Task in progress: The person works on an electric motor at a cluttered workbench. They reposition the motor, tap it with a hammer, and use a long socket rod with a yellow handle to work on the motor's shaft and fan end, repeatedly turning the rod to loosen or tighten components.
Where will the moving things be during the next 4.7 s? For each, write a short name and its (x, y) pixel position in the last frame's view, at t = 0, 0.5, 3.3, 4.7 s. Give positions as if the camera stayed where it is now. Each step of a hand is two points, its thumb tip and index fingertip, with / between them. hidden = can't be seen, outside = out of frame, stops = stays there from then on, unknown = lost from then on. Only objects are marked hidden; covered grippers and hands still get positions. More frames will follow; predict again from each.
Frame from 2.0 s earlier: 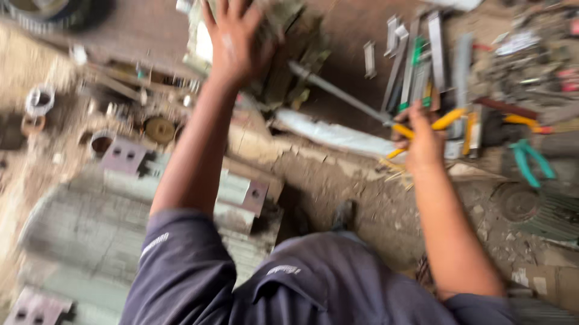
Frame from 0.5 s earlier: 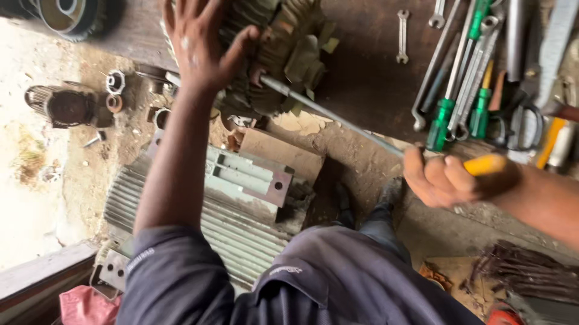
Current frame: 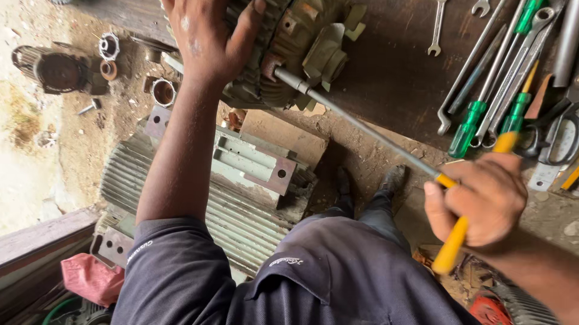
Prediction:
T-handle socket wrench with yellow handle: (385, 142) (423, 100) (420, 92) (394, 151)
small olive-green finned electric motor with fan: (261, 20) (255, 22) (266, 19) (255, 41)
right hand: (431, 182)/(453, 201) (522, 111)/(494, 130) (552, 124)/(519, 107) (413, 189)/(457, 197)

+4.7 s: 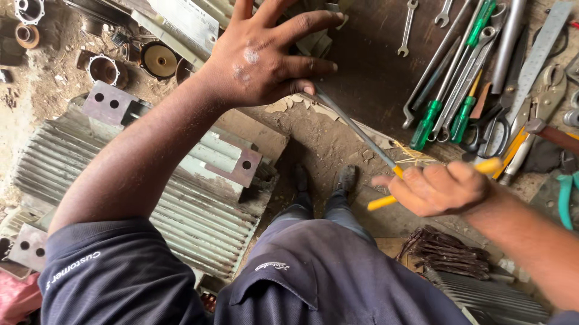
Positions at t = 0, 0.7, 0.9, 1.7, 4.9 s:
T-handle socket wrench with yellow handle: (366, 140) (364, 111) (361, 99) (368, 117) (298, 155)
small olive-green finned electric motor with fan: (237, 14) outside outside (237, 26) hidden
left hand: (311, 93)/(324, 67) (303, 62)/(321, 40) (296, 63)/(304, 39) (304, 69)/(301, 54) unknown
right hand: (380, 177)/(417, 184) (404, 175)/(421, 153) (377, 215)/(379, 214) (399, 156)/(430, 161) (299, 199)/(305, 202)

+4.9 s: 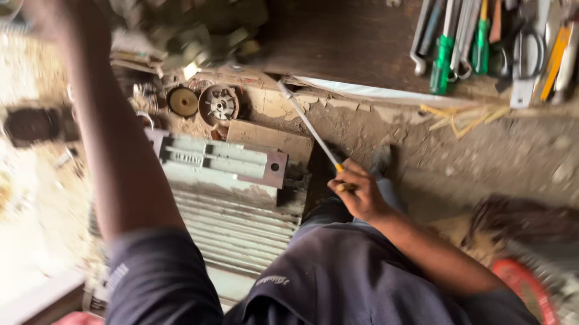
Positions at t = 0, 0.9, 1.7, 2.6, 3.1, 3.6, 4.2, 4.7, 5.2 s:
T-handle socket wrench with yellow handle: (318, 140) (296, 168) (271, 153) (282, 121) (287, 117) (281, 118) (301, 105) (286, 108) (290, 107)
right hand: (331, 182)/(338, 184) (340, 199)/(334, 198) (302, 202)/(294, 191) (283, 176)/(284, 171) (281, 169)/(293, 173) (270, 170)/(279, 157) (317, 168)/(319, 162) (300, 171)/(303, 150) (289, 161)/(298, 160)

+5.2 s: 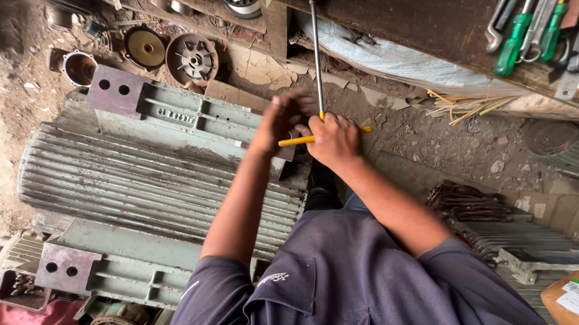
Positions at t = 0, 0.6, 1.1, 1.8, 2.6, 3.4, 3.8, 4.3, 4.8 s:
T-handle socket wrench with yellow handle: (318, 68) (315, 69) (329, 62) (324, 65) (312, 45) (317, 61) (307, 59) (310, 54) (313, 63)
left hand: (279, 99)/(306, 97) (318, 101)/(326, 100) (330, 82)/(338, 81) (328, 84)/(330, 91) (318, 62)/(321, 69) (324, 99)/(326, 118) (317, 107)/(301, 125) (294, 91)/(293, 87) (287, 107)/(322, 109)
right hand: (306, 130)/(317, 130) (307, 132)/(305, 123) (329, 138)/(330, 123) (317, 141)/(326, 134) (295, 151)/(292, 129) (316, 143)/(310, 137) (336, 133)/(338, 119) (315, 127)/(315, 120) (301, 127)/(307, 126)

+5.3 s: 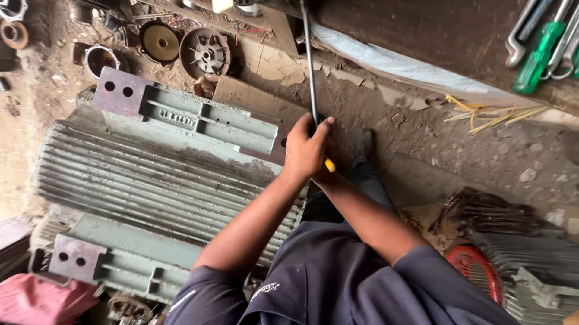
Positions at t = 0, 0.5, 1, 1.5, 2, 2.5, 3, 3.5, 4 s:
T-handle socket wrench with yellow handle: (311, 81) (308, 67) (326, 58) (330, 58) (314, 60) (325, 50) (319, 61) (311, 53) (306, 61)
left hand: (325, 123)/(322, 132) (306, 103)/(319, 99) (329, 87)/(334, 90) (333, 88)/(335, 94) (326, 84)/(323, 86) (340, 70)/(338, 73) (335, 68)/(333, 74) (291, 98)/(307, 99) (299, 99)/(329, 99)
right hand: (298, 151)/(303, 145) (295, 152)/(304, 122) (340, 125)/(341, 109) (330, 136)/(339, 137) (299, 141)/(310, 125) (298, 128)/(314, 121) (314, 143)/(325, 144) (305, 132)/(296, 117) (304, 136)/(311, 116)

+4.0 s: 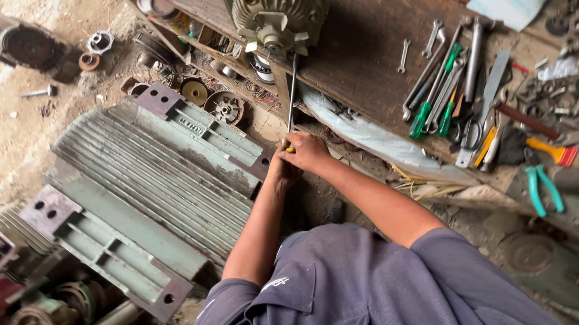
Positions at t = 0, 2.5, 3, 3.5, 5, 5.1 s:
T-handle socket wrench with yellow handle: (291, 107) (292, 104) (306, 108) (303, 104) (308, 119) (306, 119)
small olive-green finned electric motor with fan: (279, 16) hidden hidden hidden (262, 25) (262, 25)
left hand: (282, 132)/(303, 137) (294, 132)/(288, 131) (309, 141)/(303, 140) (303, 141)/(299, 136) (301, 157)/(311, 160) (300, 158)/(305, 161)

